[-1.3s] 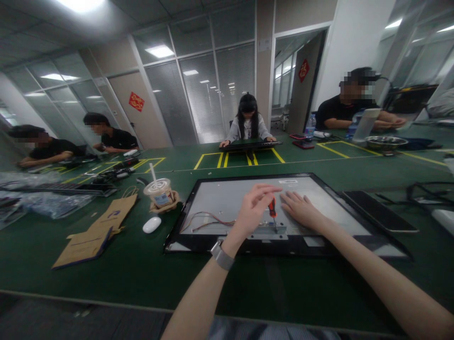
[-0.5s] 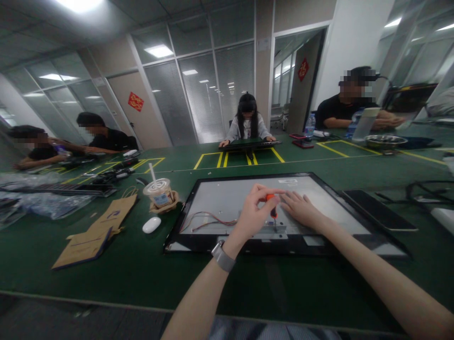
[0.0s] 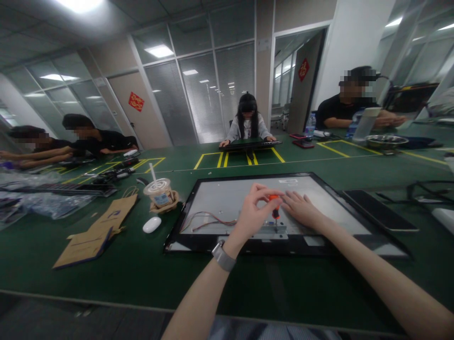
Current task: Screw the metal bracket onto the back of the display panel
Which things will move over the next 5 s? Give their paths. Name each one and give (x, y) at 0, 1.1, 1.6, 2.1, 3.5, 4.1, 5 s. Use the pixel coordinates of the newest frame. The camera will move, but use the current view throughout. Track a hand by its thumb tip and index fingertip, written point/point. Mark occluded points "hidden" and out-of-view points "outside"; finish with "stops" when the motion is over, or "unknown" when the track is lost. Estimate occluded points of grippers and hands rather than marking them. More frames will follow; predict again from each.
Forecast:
left hand: (281, 199)/(284, 195) (278, 204)/(281, 184) (281, 207)/(277, 186) (283, 204)/(283, 190) (276, 201)/(280, 186) stops

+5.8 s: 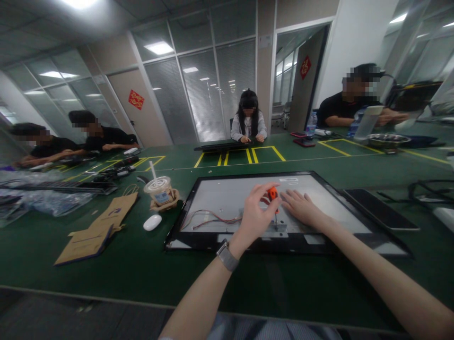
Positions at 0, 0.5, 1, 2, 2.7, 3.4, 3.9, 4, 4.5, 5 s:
left hand: (279, 199)/(281, 186) (276, 196)/(280, 185) (276, 196)/(281, 187) (273, 195)/(276, 183) (271, 194)/(276, 182) (271, 194)/(277, 183) (276, 196)/(281, 185) (278, 196)/(280, 187) (274, 195)/(278, 187) (273, 195)/(279, 183)

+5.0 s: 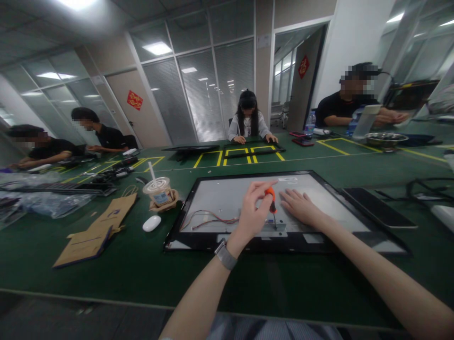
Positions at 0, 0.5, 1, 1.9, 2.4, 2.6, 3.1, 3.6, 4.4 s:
orange and black screwdriver: (272, 205) (270, 204) (271, 205) (272, 205) (272, 204) (273, 204) (270, 205) (270, 204) (249, 191)
left hand: (272, 195)/(278, 183) (268, 193)/(276, 180) (270, 195)/(277, 183) (274, 197)/(278, 185) (274, 197)/(278, 183) (278, 199)/(279, 184) (274, 197)/(276, 180) (273, 198)/(276, 181) (255, 186)/(248, 173)

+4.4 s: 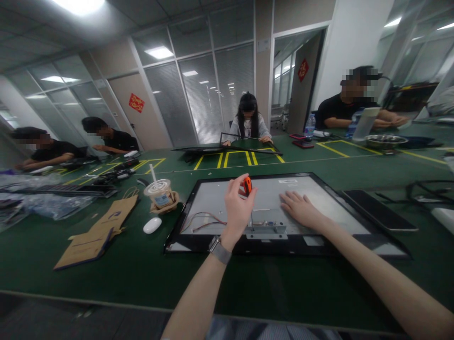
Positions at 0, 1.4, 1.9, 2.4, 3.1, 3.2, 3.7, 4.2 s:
left hand: (255, 188)/(248, 175) (249, 183)/(255, 187) (248, 183)/(254, 188) (244, 183)/(251, 190) (253, 185)/(256, 185) (252, 185)/(255, 184) (254, 187)/(260, 180) (255, 187)/(257, 187)

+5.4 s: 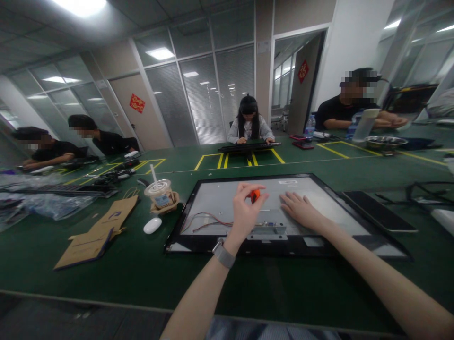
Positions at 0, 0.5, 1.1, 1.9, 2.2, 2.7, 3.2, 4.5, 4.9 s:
left hand: (267, 193)/(266, 189) (259, 190)/(262, 182) (252, 187)/(260, 182) (246, 187)/(254, 198) (251, 190)/(259, 192) (252, 189)/(260, 186) (260, 192)/(263, 185) (257, 190)/(262, 188) (261, 191)/(264, 186)

